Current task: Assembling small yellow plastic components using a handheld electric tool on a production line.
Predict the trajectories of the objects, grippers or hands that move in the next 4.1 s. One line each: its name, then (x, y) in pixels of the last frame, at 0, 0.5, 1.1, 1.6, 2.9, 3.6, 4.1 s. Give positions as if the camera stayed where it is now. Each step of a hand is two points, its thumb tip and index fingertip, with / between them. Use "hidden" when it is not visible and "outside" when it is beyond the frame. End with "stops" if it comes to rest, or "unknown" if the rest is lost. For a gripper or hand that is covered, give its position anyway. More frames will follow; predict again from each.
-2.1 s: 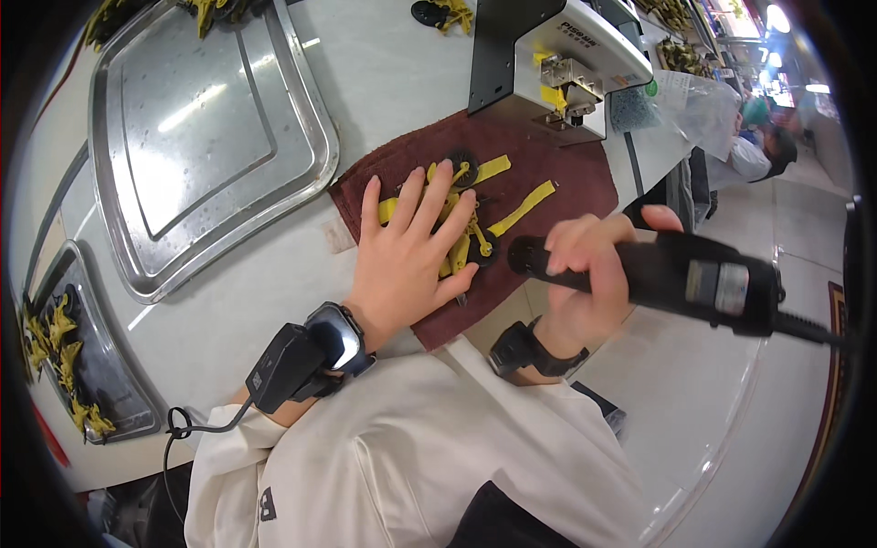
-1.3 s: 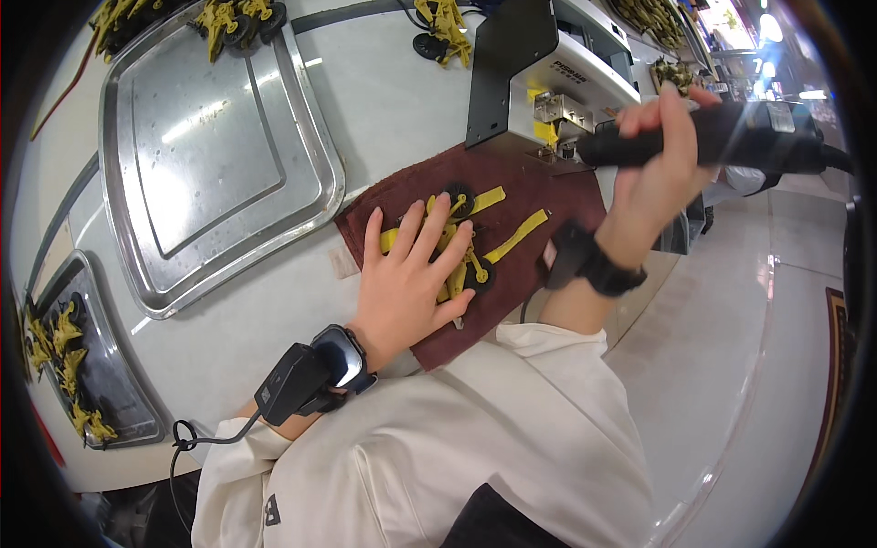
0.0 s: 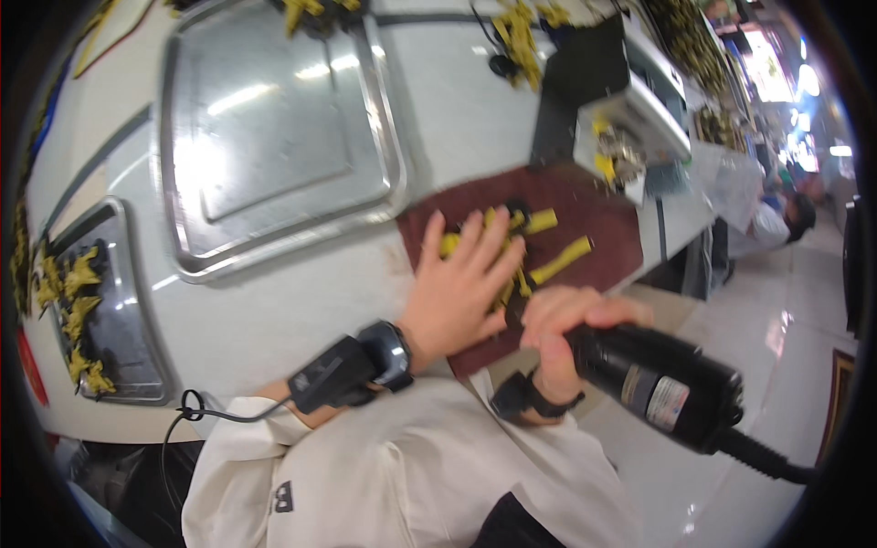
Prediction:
black electric screwdriver: (633, 373) (701, 316) (703, 370) (773, 236) (738, 236) (724, 320) (693, 314)
yellow toy motorcycle: (502, 263) (87, 280) (101, 313) stops
yellow toy motorcycle: (343, 11) (343, 11) (329, 3) (529, 350) hidden hidden hidden
yellow toy motorcycle: (302, 14) (302, 14) (302, 14) (302, 14) (324, 6) (506, 254) (500, 259)
left hand: (497, 311)/(521, 243) (105, 298)/(65, 282) (308, 37)/outside (479, 298)/(514, 273) (331, 13)/outside (519, 261)/(506, 206) (500, 300)/(517, 227)
right hand: (536, 340)/(600, 308) (716, 317)/(728, 276) (711, 350)/(729, 315) (755, 174)/(773, 173) (697, 204)/(722, 176) (760, 329)/(774, 283) (653, 302)/(711, 247)

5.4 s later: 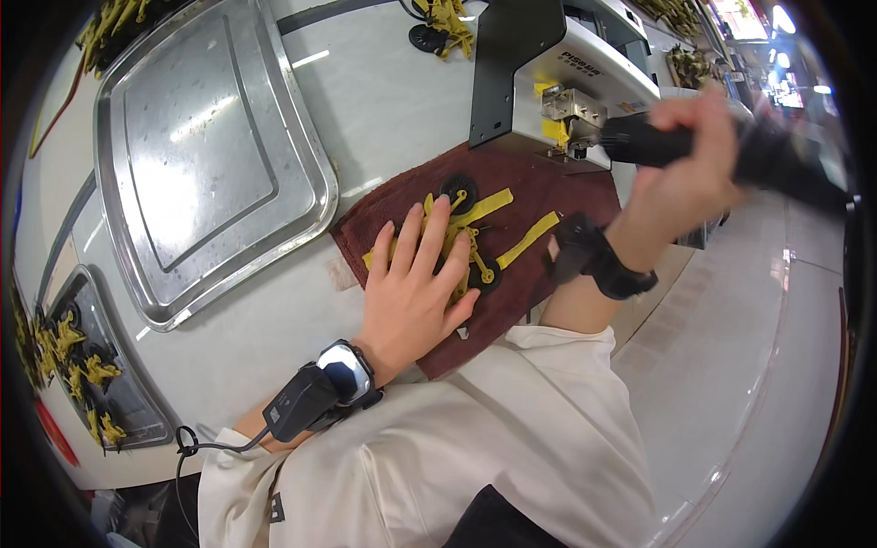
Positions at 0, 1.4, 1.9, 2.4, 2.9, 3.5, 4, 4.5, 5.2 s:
black electric screwdriver: (706, 148) (712, 237) (638, 148) (698, 225) (703, 255) (644, 320) (747, 249) (645, 382) (667, 298)
yellow toy motorcycle: (459, 244) (457, 246) (452, 245) (465, 245) (460, 249) (461, 247) (463, 254) (460, 255) (461, 262)
right hand: (715, 93)/(741, 92) (679, 202)/(730, 135) (538, 121)/(587, 68) (676, 180)/(730, 132) (655, 219)/(716, 168) (572, 298)/(640, 252) (739, 188)/(781, 171) (561, 389)/(666, 328) (583, 308)/(604, 262)

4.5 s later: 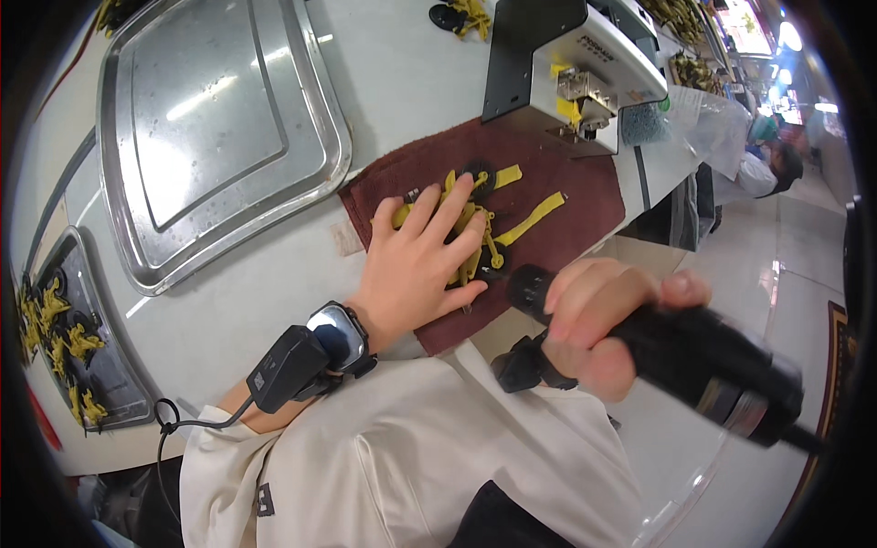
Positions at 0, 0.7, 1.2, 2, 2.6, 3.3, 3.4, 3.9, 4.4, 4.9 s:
black electric screwdriver: (660, 345) (674, 270) (591, 106) (618, 152) stops
yellow toy motorcycle: (466, 230) (463, 223) (347, 224) (308, 184) (274, 221) (438, 391) (431, 396) (427, 433) (420, 439) (476, 230)
left hand: (471, 284)/(481, 221) (462, 266)/(476, 215) (346, 285)/(329, 195) (257, 211)/(328, 180) (265, 206)/(284, 178) (411, 403)/(465, 404) (405, 405)/(458, 411) (424, 448)/(437, 418) (403, 451)/(426, 434) (466, 273)/(499, 223)
right hand: (580, 351)/(684, 282) (601, 269)/(618, 227) (579, 160)/(618, 113) (415, 326)/(428, 323) (416, 326)/(424, 325) (420, 306)/(416, 304) (417, 303)/(414, 303) (415, 305)/(413, 306) (432, 309)/(431, 308) (614, 132)/(645, 127)

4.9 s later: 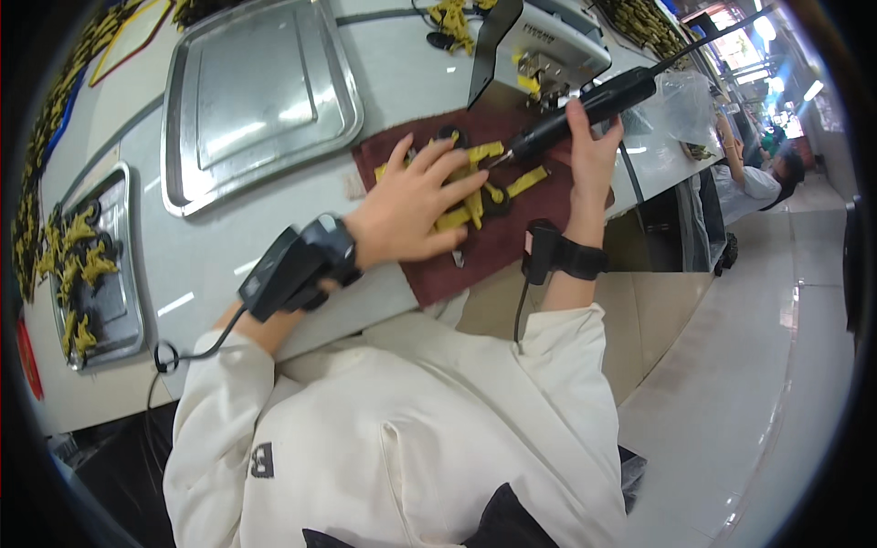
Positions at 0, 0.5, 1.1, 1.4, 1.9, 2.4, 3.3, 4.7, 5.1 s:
black electric screwdriver: (582, 114) (600, 156) (510, 140) (501, 146) (625, 187) (543, 104) stops
yellow toy motorcycle: (463, 185) (459, 174) (453, 185) (455, 186) (443, 185) (90, 283) (102, 300) (101, 318) (93, 324)
left hand: (457, 227)/(482, 177) (473, 230)/(473, 174) (457, 241)/(474, 183) (457, 242)/(475, 187) (454, 243)/(463, 188) (130, 287)/(83, 254) (124, 321)/(102, 291) (115, 323)/(101, 306) (110, 322)/(95, 306)
right hand: (576, 100)/(612, 103) (692, 236)/(666, 118) (660, 258)/(601, 102) (629, 275)/(585, 112) (738, 247)/(699, 151) (603, 165)/(630, 150) (465, 269)/(464, 269) (437, 221)/(437, 221) (429, 227)/(429, 225)

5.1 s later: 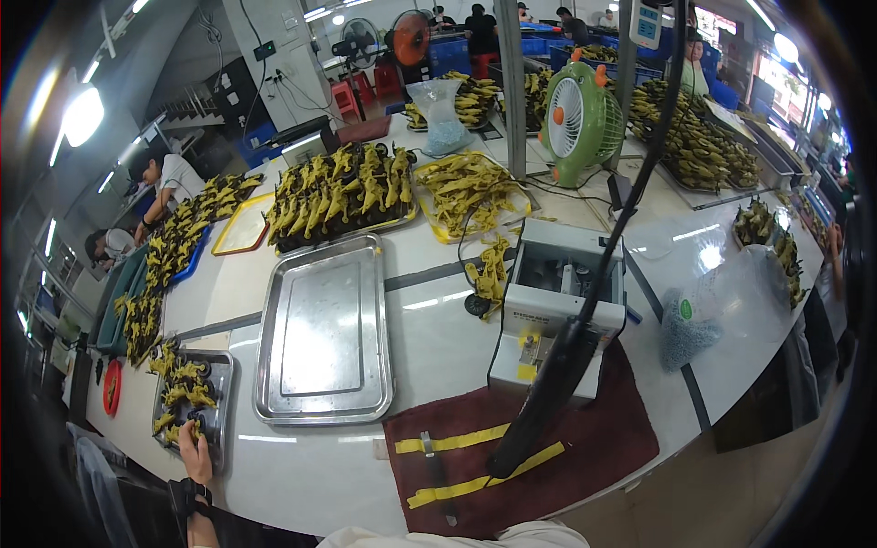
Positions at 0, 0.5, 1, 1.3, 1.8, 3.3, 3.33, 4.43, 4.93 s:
black electric screwdriver: (545, 397) (545, 397) (545, 397) (545, 397) (545, 397) (553, 472) (560, 475) (648, 402) (515, 450)
yellow toy motorcycle: hidden hidden (599, 543) (500, 531) (358, 523) (438, 446) (440, 447) (461, 455) (462, 459)
left hand: (200, 440)/(192, 423) (198, 442)/(189, 424) (218, 392)/(194, 354) (289, 334)/(268, 302) (338, 532)/(385, 500) (397, 476)/(461, 442) (399, 480)/(464, 445) (465, 497)/(469, 433) (457, 495)/(460, 426)
right hand: (514, 445)/(516, 443) (521, 467)/(523, 464) outside/(623, 544) outside/(552, 545) (388, 514)/(358, 501) (517, 479)/(570, 424) (523, 482)/(574, 428) (670, 395)/(694, 296) (528, 442)/(566, 358)

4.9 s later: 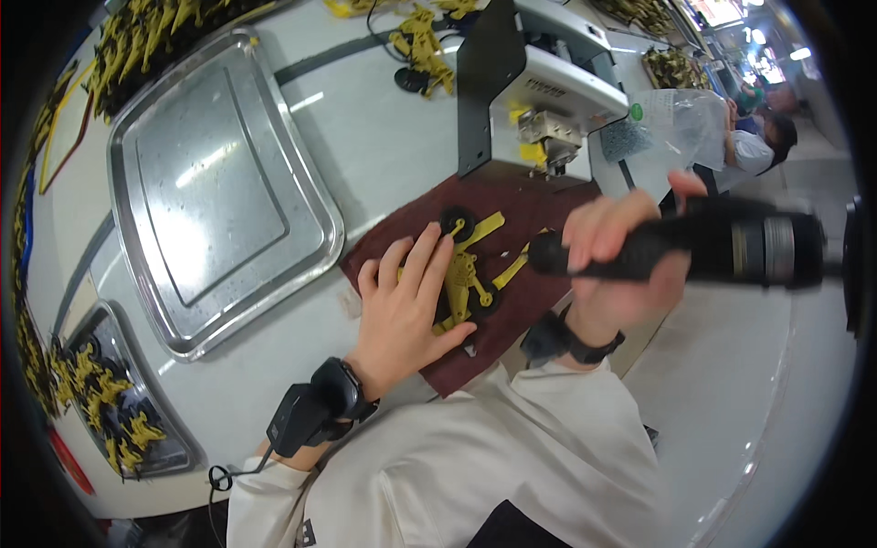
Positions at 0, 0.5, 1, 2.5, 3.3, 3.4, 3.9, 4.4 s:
black electric screwdriver: (678, 247) (627, 244) (687, 254) (662, 122) (661, 227) (641, 217) (638, 201) (600, 172)
left hand: (463, 319)/(446, 232) (465, 325)/(451, 237) (466, 318)/(464, 267) stops
right hand: (690, 236)/(661, 140) (583, 267)/(592, 162) (664, 250)/(698, 169) (631, 109)/(652, 83) (633, 207)/(657, 125) (608, 203)/(634, 116) (581, 169)/(614, 120) (545, 154)/(572, 105)

